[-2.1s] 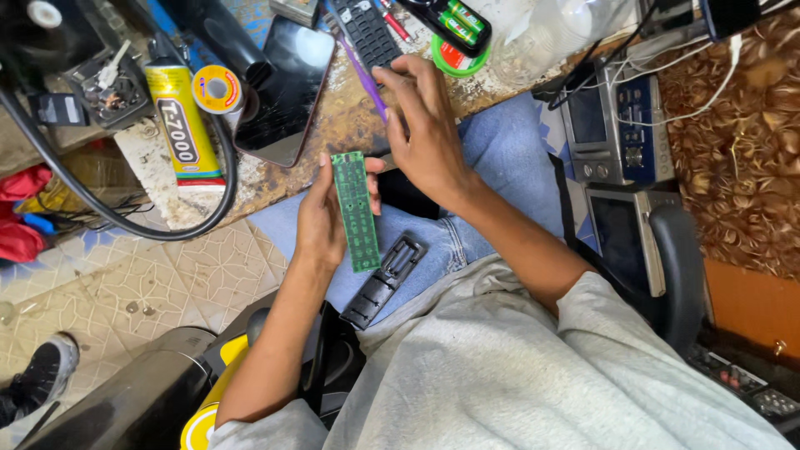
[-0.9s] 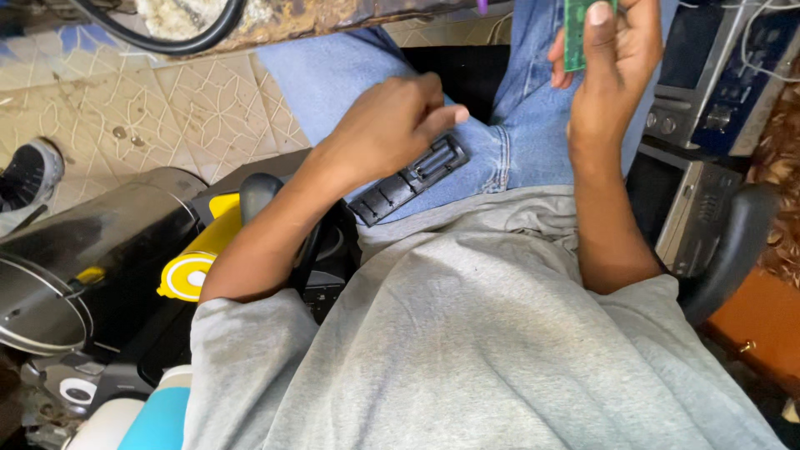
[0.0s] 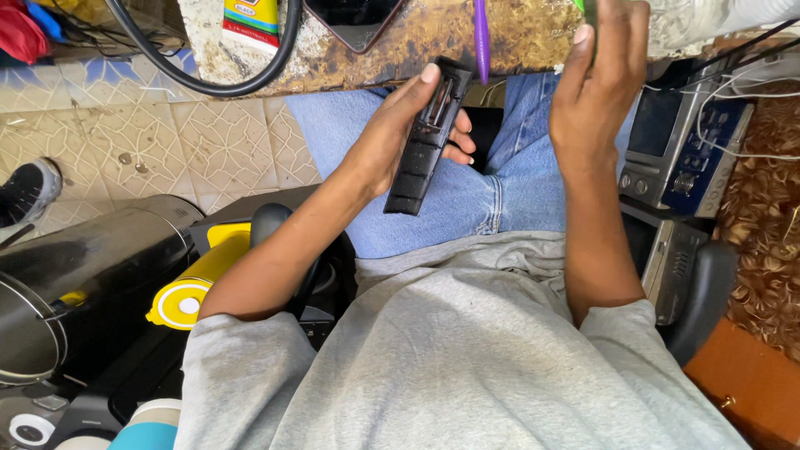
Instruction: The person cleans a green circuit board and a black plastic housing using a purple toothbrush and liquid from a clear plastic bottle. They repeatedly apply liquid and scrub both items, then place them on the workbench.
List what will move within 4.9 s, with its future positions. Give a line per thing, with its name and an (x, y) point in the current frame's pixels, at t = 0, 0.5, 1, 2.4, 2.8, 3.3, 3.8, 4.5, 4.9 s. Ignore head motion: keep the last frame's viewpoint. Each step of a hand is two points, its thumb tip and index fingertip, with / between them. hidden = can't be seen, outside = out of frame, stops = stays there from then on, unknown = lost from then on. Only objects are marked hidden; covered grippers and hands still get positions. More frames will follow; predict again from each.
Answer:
green circuit board with brown back: (588, 8) outside stops
black plastic remote housing: (428, 138) (417, 98) (409, 83) (419, 80) (484, 87) (476, 80) (482, 80) (383, 94) (430, 130)
purple toothbrush: (481, 35) (481, 35) (503, 3) (496, 140) (524, 152) (530, 127) (527, 125) (491, 145) (478, 104)
left hand: (434, 75)/(451, 96) (401, 55)/(435, 48) (388, 40)/(426, 18) (433, 73)/(391, 7) (429, 77)/(408, 19) (405, 61)/(399, 21) (401, 61)/(397, 24) (375, 67)/(390, 19) (410, 101)/(462, 98)
right hand: (595, 26)/outside outside (528, 36)/(533, 25) (476, 163)/(491, 133) (491, 164)/(483, 188) (497, 156)/(488, 165) (501, 153)/(491, 161) (515, 169)/(499, 135) (501, 131)/(503, 117)

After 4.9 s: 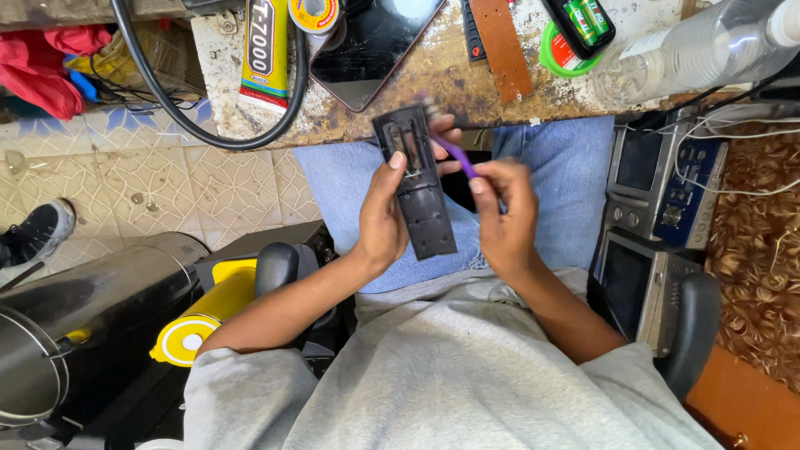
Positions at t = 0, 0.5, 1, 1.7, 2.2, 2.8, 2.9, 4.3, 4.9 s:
black plastic remote housing: (416, 183) (343, 154) (300, 129) (302, 128) (309, 129) (314, 129) (314, 129) (322, 127) (324, 127)
clear plastic bottle with white cap: (694, 54) (700, 48) (597, 99) (557, 120) (548, 121) (557, 124) (568, 121) (573, 130) (569, 132)
left hand: (399, 158)/(445, 153) (306, 138)/(350, 117) (261, 118)/(304, 94) (262, 115)/(304, 92) (269, 114)/(311, 92) (276, 113)/(316, 93) (277, 113)/(318, 93) (285, 109)/(328, 89) (289, 108)/(330, 90)
right hand: (481, 180)/(483, 168) (644, 85)/(761, 84) (575, 106)/(646, 59) (562, 152)/(555, 90) (553, 159)/(559, 89) (539, 178)/(592, 92) (546, 170)/(602, 89) (533, 165)/(603, 104) (532, 166)/(599, 105)

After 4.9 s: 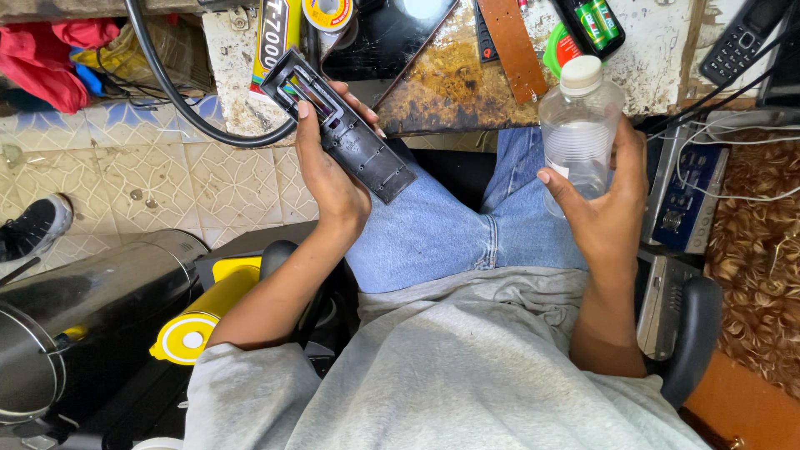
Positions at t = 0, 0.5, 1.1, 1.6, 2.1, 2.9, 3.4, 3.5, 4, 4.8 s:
black plastic remote housing: (338, 126) (347, 125) (368, 127) (383, 134) (397, 144) (409, 152) (404, 146) (398, 142) (378, 133) (418, 167)
purple toothbrush: hidden hidden (388, 200) (395, 207) (398, 214) (399, 220) (399, 219) (397, 215) (394, 212) (415, 236)
clear plastic bottle with white cap: (579, 135) (578, 133) (536, 174) (494, 194) (501, 168) (503, 167) (489, 212) (491, 219) (520, 224) (726, 42)
left hand: (304, 107)/(344, 89) (314, 106)/(354, 90) (306, 102)/(374, 68) (331, 103)/(397, 76) (348, 108)/(412, 86) (365, 111)/(430, 96) (359, 110)/(423, 93) (352, 108)/(415, 88) (327, 106)/(387, 75) (387, 125)/(438, 113)
right hand: (543, 168)/(612, 109) (542, 168)/(612, 108) (518, 215)/(563, 133) (497, 241)/(512, 155) (501, 211)/(525, 126) (504, 210)/(526, 126) (497, 249)/(508, 173) (500, 255)/(507, 180) (523, 263)/(536, 188) (659, 66)/(769, 56)

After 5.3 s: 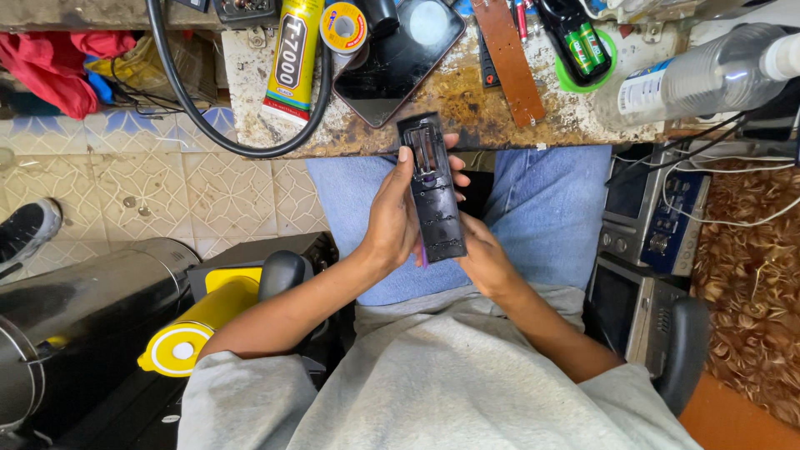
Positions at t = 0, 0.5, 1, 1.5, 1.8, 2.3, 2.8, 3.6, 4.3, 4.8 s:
black plastic remote housing: (432, 188) (420, 185) (374, 151) (367, 149) (366, 149) (363, 151) (399, 159) (422, 189) (427, 193) (434, 202)
purple toothbrush: (424, 254) (471, 164) (466, 217) (451, 214) (433, 232) (442, 227) (430, 199) (444, 173) (495, 173) (489, 162)
left hand: (405, 150)/(451, 138) (396, 147)/(439, 141) (336, 126)/(389, 98) (326, 135)/(385, 108) (324, 134)/(385, 109) (316, 133)/(378, 107) (352, 135)/(418, 130) (397, 150)/(452, 146) (426, 150)/(456, 157) (437, 161)/(466, 169)
right hand: (447, 221)/(429, 209) (469, 211)/(461, 194) (478, 245)/(471, 244) (466, 226)/(461, 253) (458, 233)/(455, 254) (465, 225)/(466, 250) (453, 204)/(451, 225) (466, 209)/(452, 166) (514, 201)/(502, 171) (522, 182)/(503, 156)

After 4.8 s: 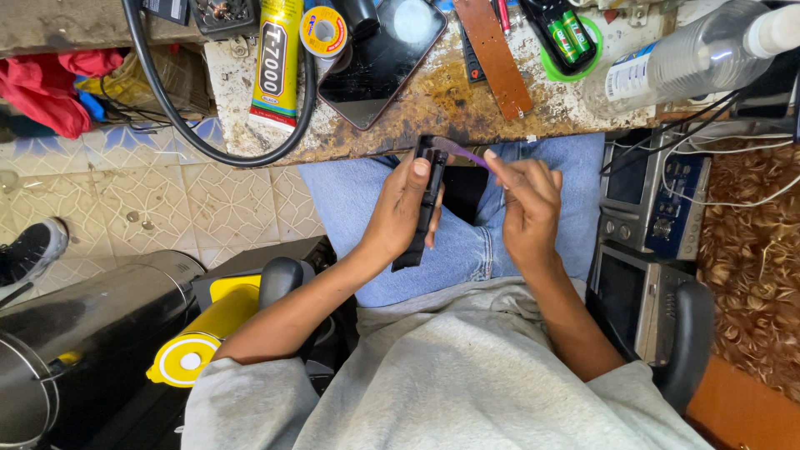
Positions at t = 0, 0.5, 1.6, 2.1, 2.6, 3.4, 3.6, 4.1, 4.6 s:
purple toothbrush: (476, 159) (486, 157) (491, 161) (476, 169) (471, 175) (447, 184) (437, 183) (440, 184) (493, 160)
left hand: (422, 161)/(453, 168) (425, 161)/(457, 167) (438, 169)/(463, 171) (425, 160)/(440, 181) (418, 158)/(441, 165) (388, 166)/(434, 153) (393, 172)/(441, 156) (383, 165)/(438, 153) (422, 176)/(455, 181)
right hand: (511, 176)/(490, 152) (516, 169)/(496, 149) (518, 168)/(496, 152) (507, 187)/(485, 166) (498, 195)/(479, 170) (459, 217)/(454, 181) (454, 217)/(449, 181) (460, 217)/(448, 187) (521, 175)/(499, 158)

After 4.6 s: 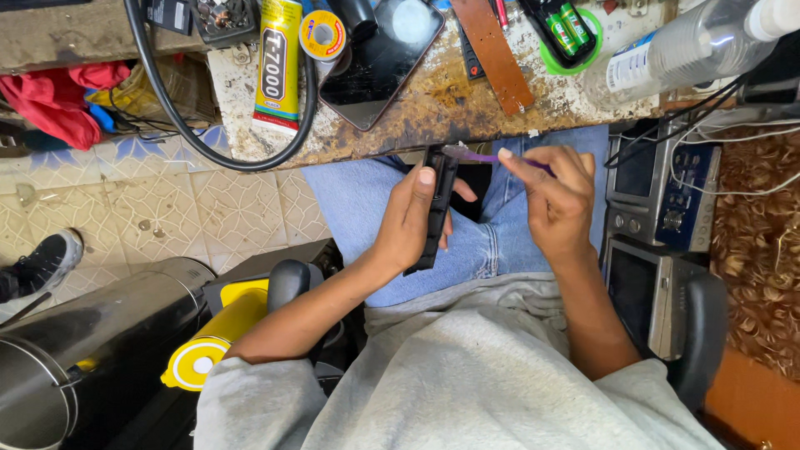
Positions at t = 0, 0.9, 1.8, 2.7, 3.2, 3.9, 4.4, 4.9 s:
black plastic remote housing: (434, 210) (425, 199) (403, 194) (375, 191) (364, 192) (357, 187) (368, 192) (366, 189)
purple toothbrush: (492, 159) (489, 155) (426, 193) (449, 214) (431, 215) (421, 233) (441, 210) (435, 214)
left hand: (422, 177)/(456, 182) (417, 164)/(452, 169) (374, 148)/(432, 134) (318, 152)/(368, 102) (299, 160)/(354, 124) (286, 156)/(343, 119) (301, 146)/(362, 120) (299, 146)/(362, 121)
right hand: (521, 173)/(498, 157) (518, 170)/(494, 152) (451, 222)/(435, 192) (461, 241)/(448, 214) (458, 236)/(434, 218) (444, 249)/(423, 226) (479, 198)/(444, 200) (472, 202)/(436, 205)

